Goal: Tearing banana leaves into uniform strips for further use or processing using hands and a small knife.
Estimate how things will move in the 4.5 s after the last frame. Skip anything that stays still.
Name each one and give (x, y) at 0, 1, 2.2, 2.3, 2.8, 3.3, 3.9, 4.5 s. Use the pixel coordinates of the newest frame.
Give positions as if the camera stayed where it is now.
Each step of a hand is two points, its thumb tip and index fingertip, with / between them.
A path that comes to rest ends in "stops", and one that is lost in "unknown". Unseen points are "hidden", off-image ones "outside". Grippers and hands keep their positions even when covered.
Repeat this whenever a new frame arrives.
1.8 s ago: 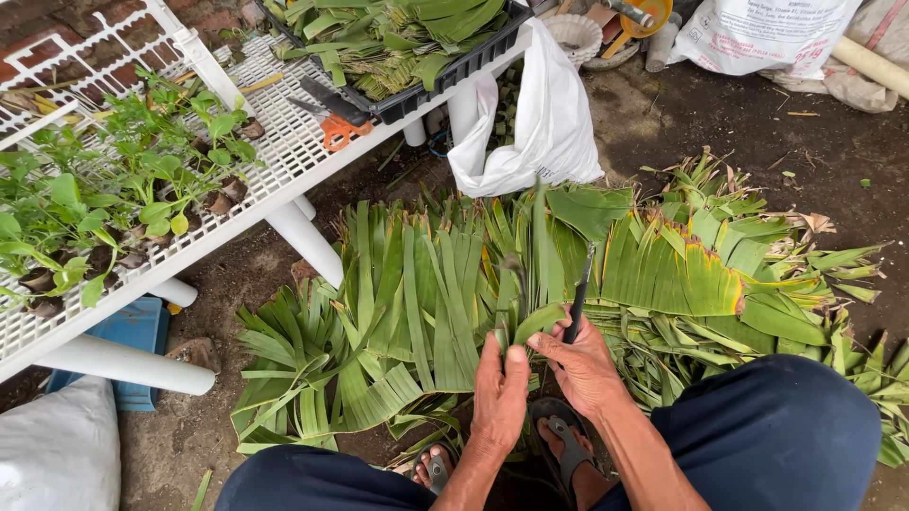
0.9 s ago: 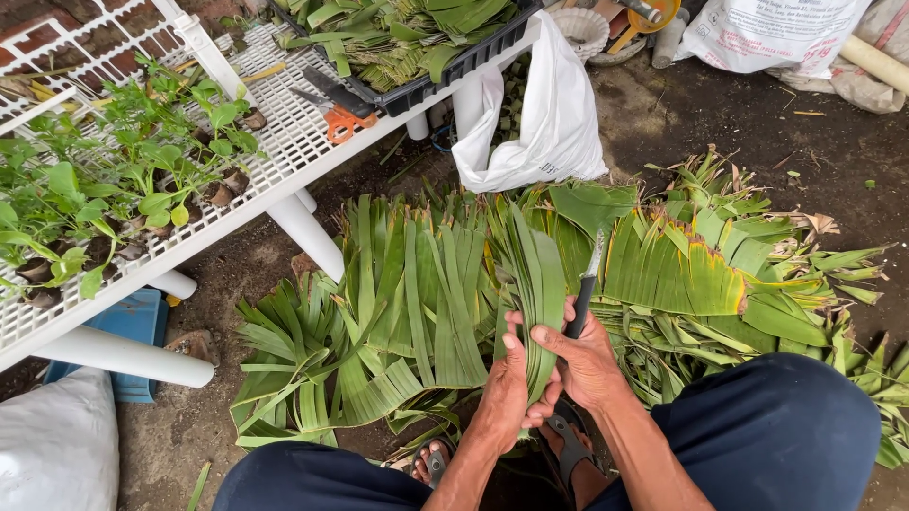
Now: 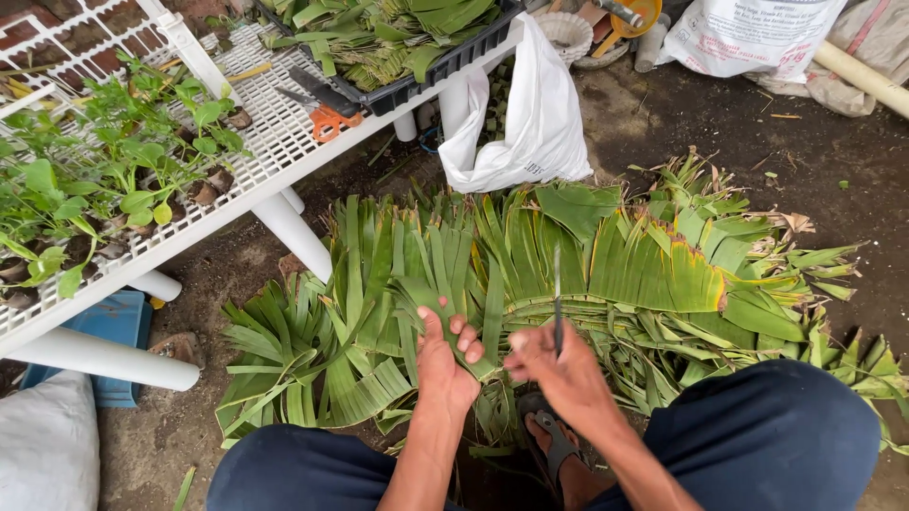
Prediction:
small black-handled knife: (557, 309) (548, 305) (529, 335) (552, 335) (521, 329) (557, 326) (545, 360) (589, 229)
bundle of banana leaf strips: (446, 321) (436, 307) (423, 316) (423, 318) (420, 319) (415, 288) (451, 272) (516, 286)
left hand: (419, 308)/(437, 303) (472, 331)/(443, 278) (429, 322)/(409, 285) (435, 318)/(412, 286) (459, 321)/(425, 297) (458, 312)/(448, 291) (482, 318)/(469, 307) (517, 359)/(506, 348)
right hand: (521, 347)/(523, 344) (500, 343)/(523, 353) (511, 358)/(493, 376) (483, 365)/(508, 326) (488, 365)/(500, 329) (509, 355)/(531, 361) (511, 381)/(525, 382) (576, 241)/(565, 275)

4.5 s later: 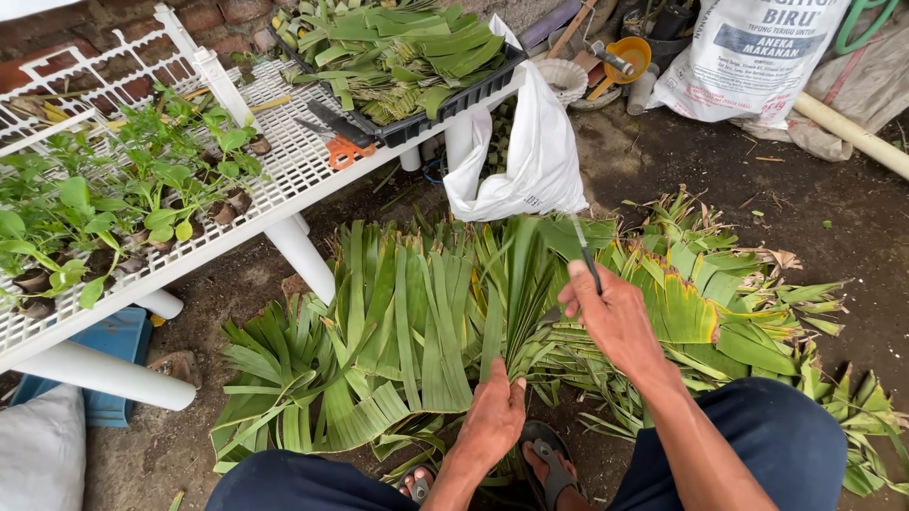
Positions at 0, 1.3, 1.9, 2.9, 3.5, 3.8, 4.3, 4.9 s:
small black-handled knife: (588, 258) (625, 309) (674, 292) (498, 388) (527, 300) (523, 299) (549, 305) (522, 318)
bundle of banana leaf strips: (517, 312) (558, 359) (460, 253) (431, 295) (502, 288) (496, 285) (486, 265) (510, 250)
left hand: (519, 385)/(507, 374) (525, 397)/(522, 405) (475, 273)/(490, 276) (436, 286)/(448, 288) (513, 371)/(514, 362) (503, 362)/(509, 351) (482, 311)/(484, 328) (493, 299)/(499, 318)
right hand: (575, 269)/(565, 302) (633, 331)/(656, 331) (651, 316)/(658, 352) (497, 407)/(490, 396) (488, 337)/(511, 318) (488, 335)/(508, 320) (547, 319)/(548, 331) (529, 305)/(509, 315)

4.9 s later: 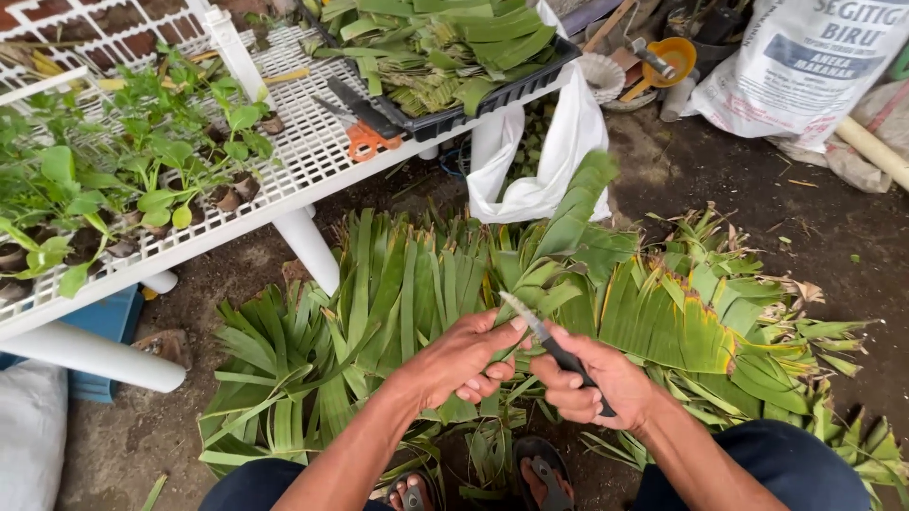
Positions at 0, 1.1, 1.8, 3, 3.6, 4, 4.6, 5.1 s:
small black-handled knife: (551, 345) (527, 329) (528, 332) (533, 341) (532, 338) (533, 337) (532, 338) (520, 325)
bundle of banana leaf strips: (547, 270) (527, 269) (527, 273) (533, 279) stops
left hand: (523, 322)/(525, 342) (490, 318)/(489, 315) (497, 322)/(500, 329) (503, 323)/(501, 343) (503, 323)/(499, 345) (490, 294)/(504, 337) (504, 322)/(502, 338) (475, 282)/(501, 343)
right hand: (560, 331)/(537, 341) (536, 314)/(536, 323) (531, 321)/(512, 314) (540, 328)/(525, 316) (537, 328)/(531, 318) (537, 325)/(528, 315) (536, 325)/(527, 325) (530, 328)/(517, 339)

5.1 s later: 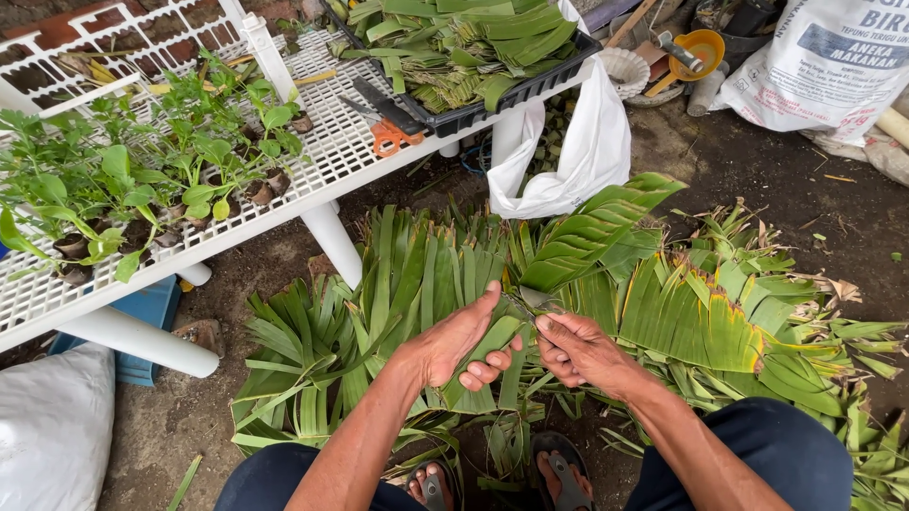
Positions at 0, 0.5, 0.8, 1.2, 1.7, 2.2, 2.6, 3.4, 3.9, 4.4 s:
small black-handled knife: (537, 319) (538, 313) (536, 320) (532, 331) (526, 349) (514, 368) (520, 376) (571, 348) (542, 359) (619, 347)
bundle of banana leaf strips: (551, 273) (548, 279) (510, 333) (480, 392) (492, 416) (490, 440) (488, 448) (507, 453) (509, 390) (588, 379)
left hand: (492, 275)/(518, 335) (512, 314)/(511, 336) (490, 279)/(523, 333) (527, 352)/(512, 346) (534, 386)/(520, 371) (528, 420)/(525, 400) (530, 430)/(529, 414) (546, 443)/(533, 429) (500, 332)/(501, 330) (395, 309)/(516, 345)
right hand: (547, 323)/(534, 333) (547, 324)/(523, 319) (542, 332)/(514, 303) (539, 334)/(508, 295) (556, 369)/(557, 387) (544, 388)/(549, 408) (554, 395)/(546, 408) (583, 369)/(570, 374) (535, 372)/(550, 393) (588, 394)/(599, 401)

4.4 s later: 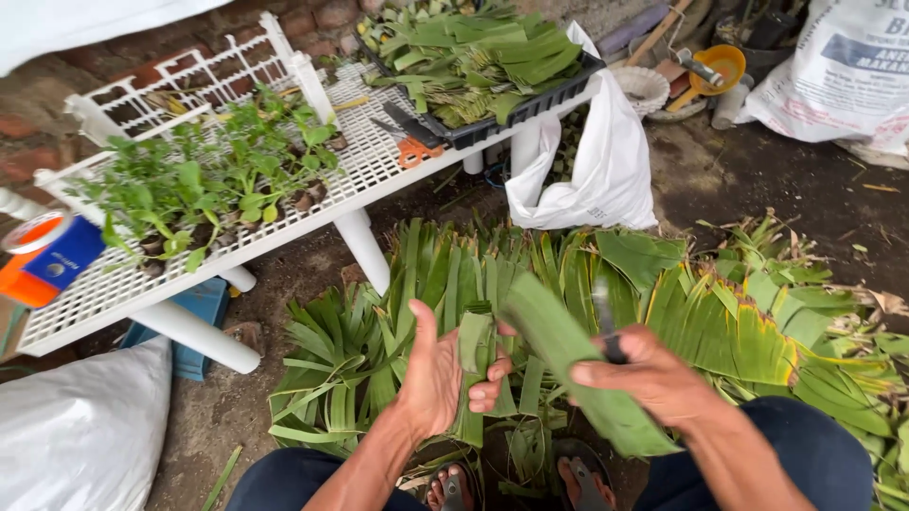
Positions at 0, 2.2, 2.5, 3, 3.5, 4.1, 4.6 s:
small black-handled knife: (609, 335) (701, 359) (627, 325) (622, 345) (624, 345) (585, 360) (604, 388)
bundle of banana leaf strips: (582, 366) (650, 331) (595, 328) (545, 355) (539, 295) (506, 296) (497, 295)
left hand: (403, 302)/(513, 334) (530, 74)/(523, 49) (579, 303)/(583, 311) (542, 340)/(566, 329) (498, 333)/(490, 274) (516, 306)/(545, 300) (507, 299)/(547, 309)
right hand: (582, 379)/(593, 387) (651, 370)/(650, 365) (594, 343)/(595, 355) (600, 352)/(569, 348) (578, 367)/(568, 361) (553, 377)/(547, 361) (572, 422)/(558, 373)

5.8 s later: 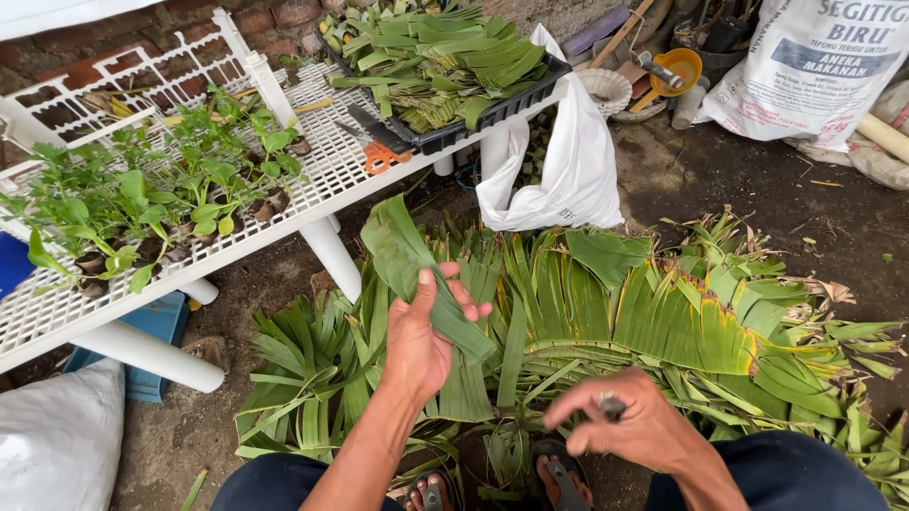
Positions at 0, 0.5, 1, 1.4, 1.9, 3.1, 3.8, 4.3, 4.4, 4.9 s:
small black-handled knife: (611, 406) (548, 358) (530, 358) (515, 408) (507, 407) (544, 360) (541, 373) (574, 361) (574, 364) (566, 371)
bundle of banana leaf strips: (423, 280) (448, 298) (421, 306) (473, 336) (463, 328) (440, 312) (456, 295) (500, 311) (510, 324) (536, 339)
left hand: (427, 272)/(457, 267) (454, 294)/(472, 288) (403, 286)/(436, 281) (439, 290)/(478, 304) (441, 292)/(475, 308) (435, 290)/(460, 306) (482, 304)/(479, 288) (504, 319)/(512, 338) (515, 333)/(520, 353) (528, 355)/(525, 375)
right hand: (562, 429)/(553, 414) (503, 380)/(498, 375) (534, 371)/(507, 381) (509, 420)/(524, 419) (503, 415)/(526, 416) (536, 382)/(520, 403) (501, 384)/(509, 393) (577, 342)/(529, 319) (580, 349)/(536, 326) (570, 360)/(559, 347)

